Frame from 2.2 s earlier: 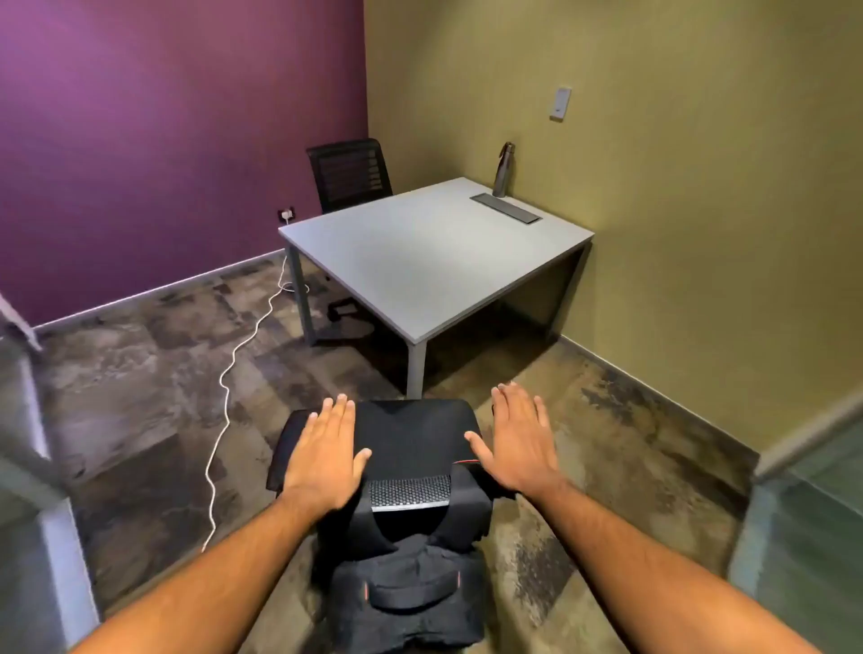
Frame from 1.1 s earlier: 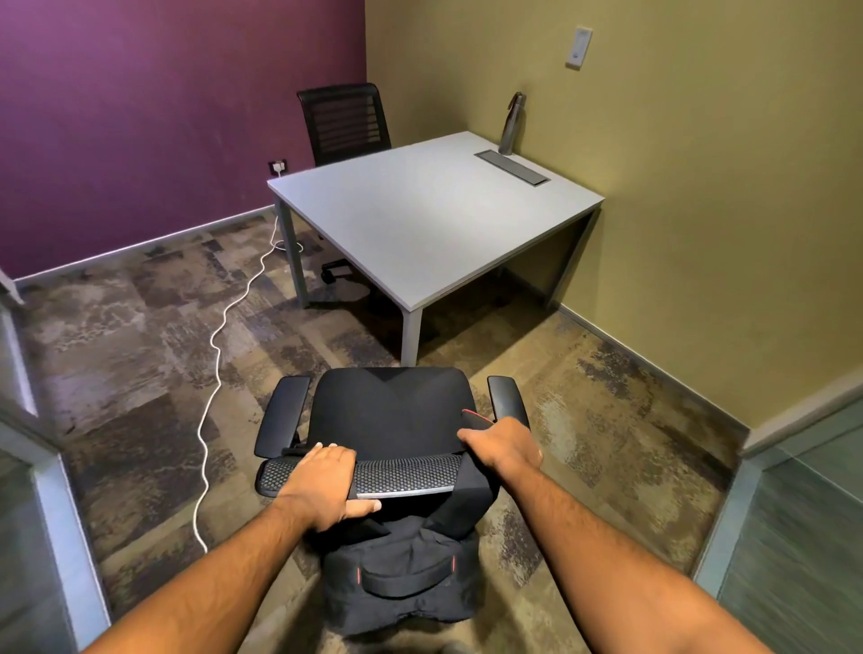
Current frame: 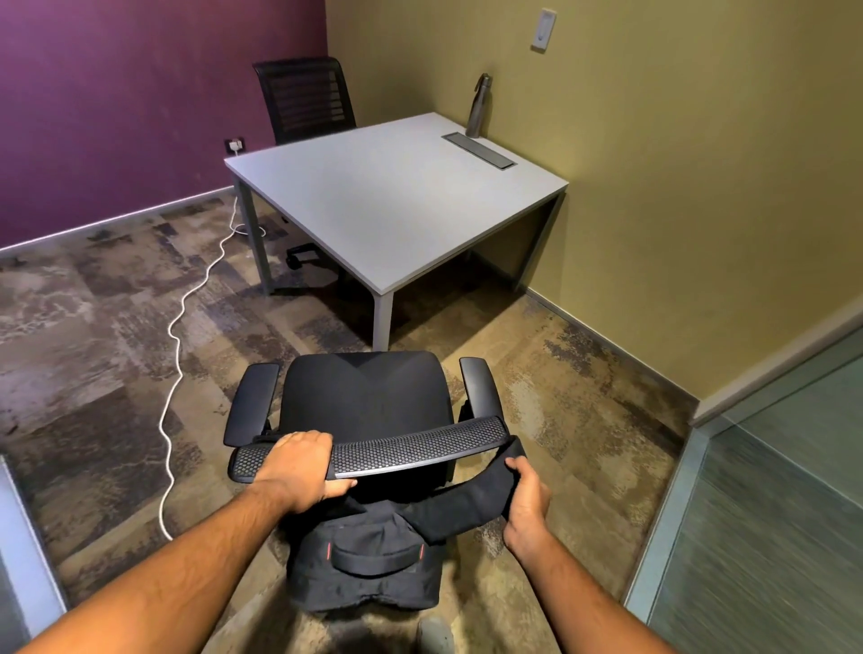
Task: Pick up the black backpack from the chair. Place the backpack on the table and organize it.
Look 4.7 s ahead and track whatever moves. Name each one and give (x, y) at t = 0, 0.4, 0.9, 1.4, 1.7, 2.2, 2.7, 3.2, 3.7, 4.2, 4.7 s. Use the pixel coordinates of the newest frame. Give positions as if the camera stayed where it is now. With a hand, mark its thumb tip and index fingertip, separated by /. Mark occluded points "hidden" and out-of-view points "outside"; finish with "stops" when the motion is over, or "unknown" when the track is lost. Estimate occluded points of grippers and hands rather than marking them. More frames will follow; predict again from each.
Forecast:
black Lenovo backpack: (367, 556) (350, 565) (346, 566) (341, 574) (339, 574) (344, 573) (328, 600) (315, 638) (325, 642) outside (551, 612)
left hand: (356, 478)/(329, 450) (355, 477)/(327, 449) (355, 478)/(326, 449) (355, 480)/(328, 448) (350, 480)/(329, 445) (334, 461)/(305, 446) (217, 459)/(208, 469) (280, 541)/(281, 529) (337, 561)/(336, 578) (412, 567)/(387, 581) (564, 548)/(540, 558)
right hand: (501, 466)/(500, 475) (485, 474)/(485, 479) (366, 531)/(377, 518) (345, 556)/(362, 560) (344, 553)/(363, 567) (343, 520)/(376, 541) (323, 539)/(365, 544) (309, 570)/(353, 573) (336, 584)/(361, 592) (414, 591)/(418, 617) (571, 561)/(578, 588)

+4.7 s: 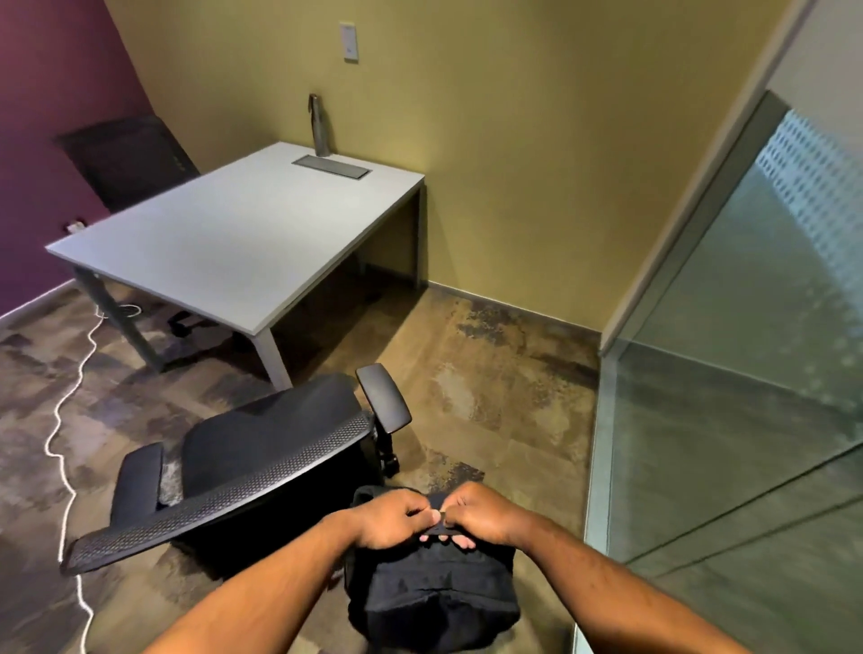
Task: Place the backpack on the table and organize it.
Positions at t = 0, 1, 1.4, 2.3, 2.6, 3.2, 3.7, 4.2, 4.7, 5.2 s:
black Lenovo backpack: (431, 577) (503, 367) (505, 310) (485, 196) (464, 162) (435, 119) (402, 102) (377, 104) (381, 119) (379, 119)
left hand: (441, 512)/(419, 531) (516, 312)/(508, 319) (515, 256)/(510, 258) (484, 144)/(477, 153) (463, 105)/(456, 113) (430, 51)/(418, 66) (398, 34)/(387, 50) (377, 45)/(371, 52) (383, 59)/(381, 66) (358, 62)/(355, 68)
right hand: (448, 522)/(453, 544) (519, 318)/(521, 327) (515, 263)/(517, 269) (483, 145)/(492, 143) (465, 102)/(466, 113) (428, 57)/(428, 60) (394, 43)/(394, 46) (377, 52)/(378, 52) (387, 64)/(385, 66) (392, 69)/(391, 64)

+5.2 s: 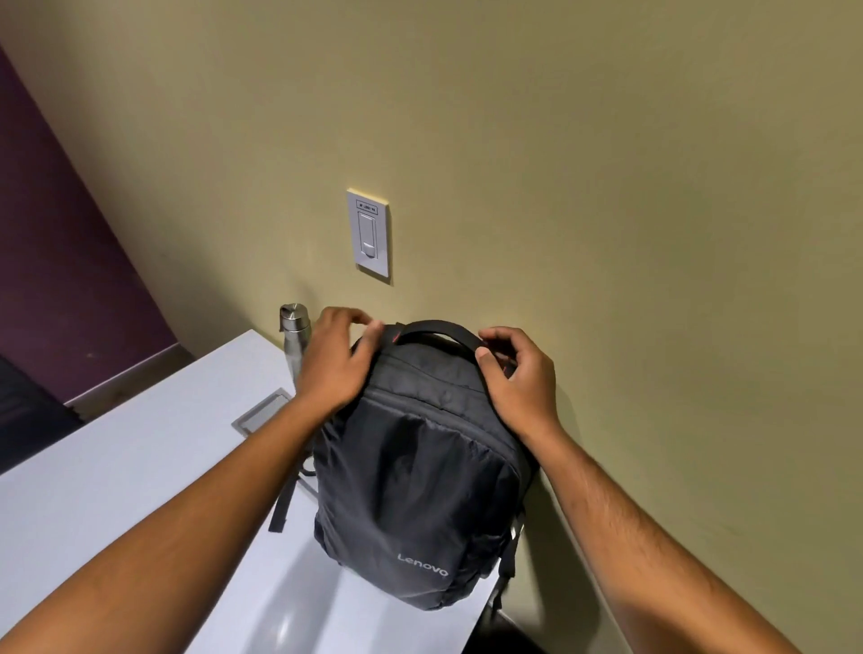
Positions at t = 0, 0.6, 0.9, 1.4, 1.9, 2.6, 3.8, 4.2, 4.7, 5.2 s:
black Lenovo backpack: (419, 465) (413, 463) (411, 448) (405, 423) (400, 428) (408, 438) stops
left hand: (376, 323)/(368, 324) (306, 494)/(357, 532) (319, 468)/(363, 506) (327, 436)/(340, 479) (338, 427)/(365, 474) (381, 533)/(336, 480) outside unknown
right hand: (481, 351)/(481, 336) (473, 424)/(487, 369) (454, 416)/(471, 360) (429, 423)/(450, 354) (437, 427)/(460, 361) (455, 506)/(500, 427) outside unknown

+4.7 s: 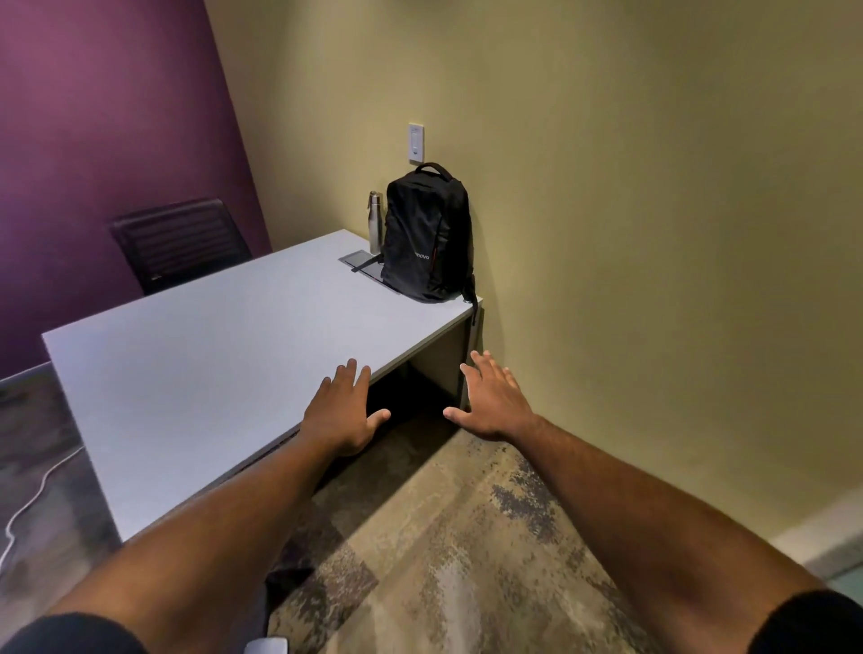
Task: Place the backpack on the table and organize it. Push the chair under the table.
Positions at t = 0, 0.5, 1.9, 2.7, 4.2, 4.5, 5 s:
black mesh-back office chair: hidden (250, 646) (250, 646) outside outside outside outside
left hand: (388, 409)/(366, 363) (324, 504)/(306, 442) outside outside unknown
right hand: (445, 409)/(465, 360) (387, 507)/(420, 444) outside outside outside unknown

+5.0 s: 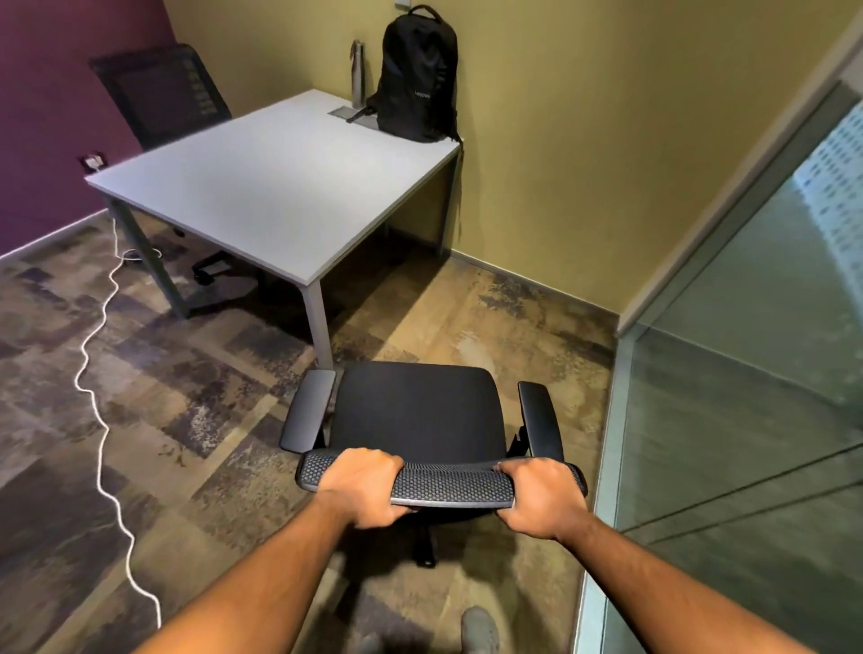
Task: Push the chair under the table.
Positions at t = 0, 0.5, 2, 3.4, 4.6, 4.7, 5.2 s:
black mesh-back office chair: (423, 452) (466, 414) (537, 264) (528, 201) (489, 169) (484, 169) (462, 161)
left hand: (414, 506)/(397, 476) (464, 460)/(445, 432) (548, 291)/(530, 285) (545, 218)/(525, 220) (497, 181)/(476, 182) (492, 180)/(470, 181) (467, 172)/(449, 174)
right hand: (497, 500)/(489, 472) (529, 458)/(529, 441) (586, 276)/(577, 269) (561, 194)/(545, 195) (507, 162)/(494, 164) (502, 162)/(489, 163) (480, 154)/(467, 156)

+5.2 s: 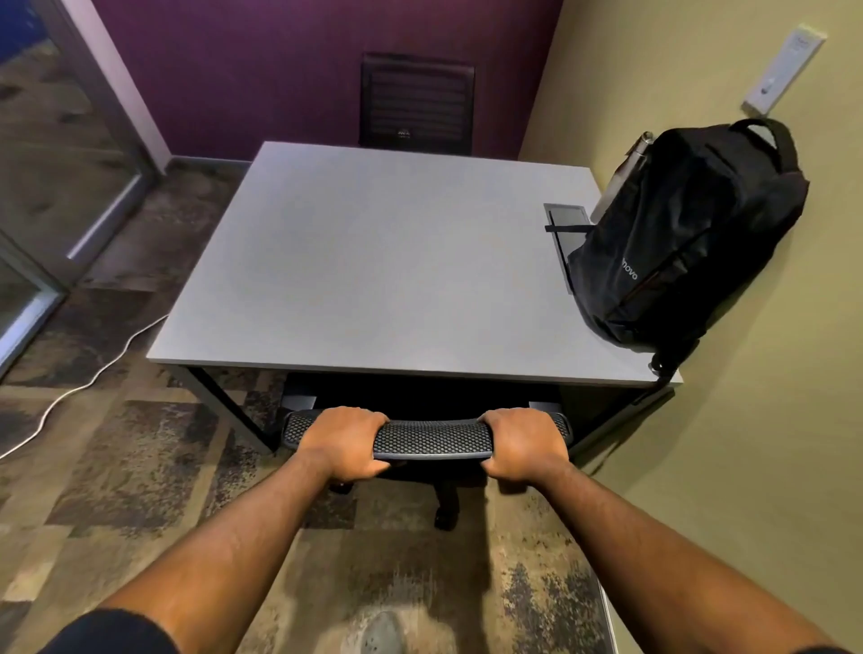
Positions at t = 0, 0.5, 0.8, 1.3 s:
black mesh-back office chair: (427, 433) (420, 395) stops
left hand: (391, 461)/(391, 426) (388, 409)/(384, 388) (387, 407)/(385, 385) (414, 416)/(390, 371)
right hand: (477, 457)/(479, 431) (465, 407)/(469, 389) (465, 403)/(470, 382) (467, 410)/(470, 386)

